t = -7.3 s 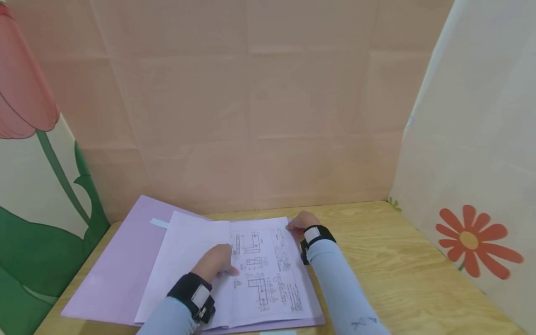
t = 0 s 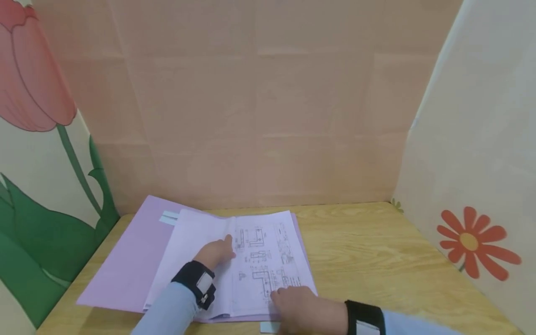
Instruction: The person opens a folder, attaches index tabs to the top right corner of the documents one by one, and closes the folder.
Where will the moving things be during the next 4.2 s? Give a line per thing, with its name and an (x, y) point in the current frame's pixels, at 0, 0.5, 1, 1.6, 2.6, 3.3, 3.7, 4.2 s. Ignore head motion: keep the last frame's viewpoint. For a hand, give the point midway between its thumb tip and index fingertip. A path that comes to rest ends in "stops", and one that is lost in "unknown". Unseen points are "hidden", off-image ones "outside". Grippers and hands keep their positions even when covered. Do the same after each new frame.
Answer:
pad of light blue index tabs: (270, 328) (270, 328) (269, 330) (268, 325) (272, 245) (273, 250) (263, 251) hidden

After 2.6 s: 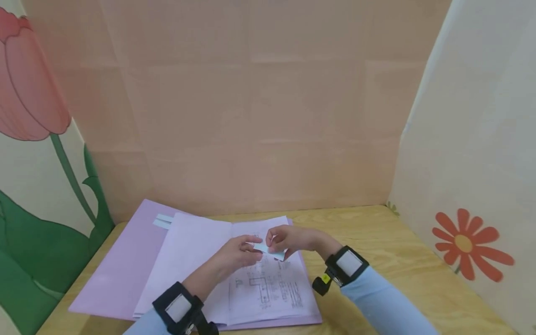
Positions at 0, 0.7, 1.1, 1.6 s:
pad of light blue index tabs: (268, 250) (268, 255) (258, 256) hidden

